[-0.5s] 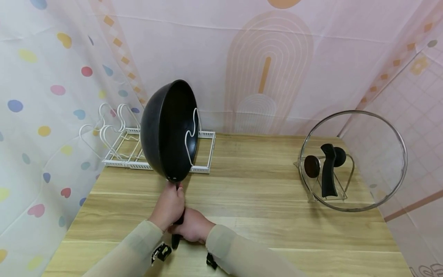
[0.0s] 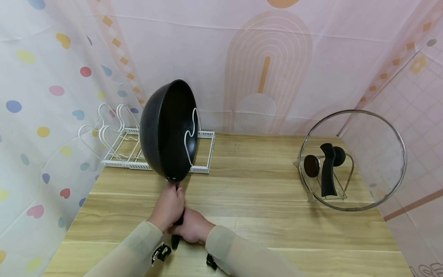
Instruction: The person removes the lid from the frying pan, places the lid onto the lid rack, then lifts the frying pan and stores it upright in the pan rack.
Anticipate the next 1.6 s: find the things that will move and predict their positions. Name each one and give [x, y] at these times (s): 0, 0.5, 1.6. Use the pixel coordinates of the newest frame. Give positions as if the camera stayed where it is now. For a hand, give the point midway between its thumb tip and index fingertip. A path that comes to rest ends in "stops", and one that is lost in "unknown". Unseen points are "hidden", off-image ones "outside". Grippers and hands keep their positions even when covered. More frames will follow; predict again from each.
right hand: [161, 225] [161, 224] [182, 205]

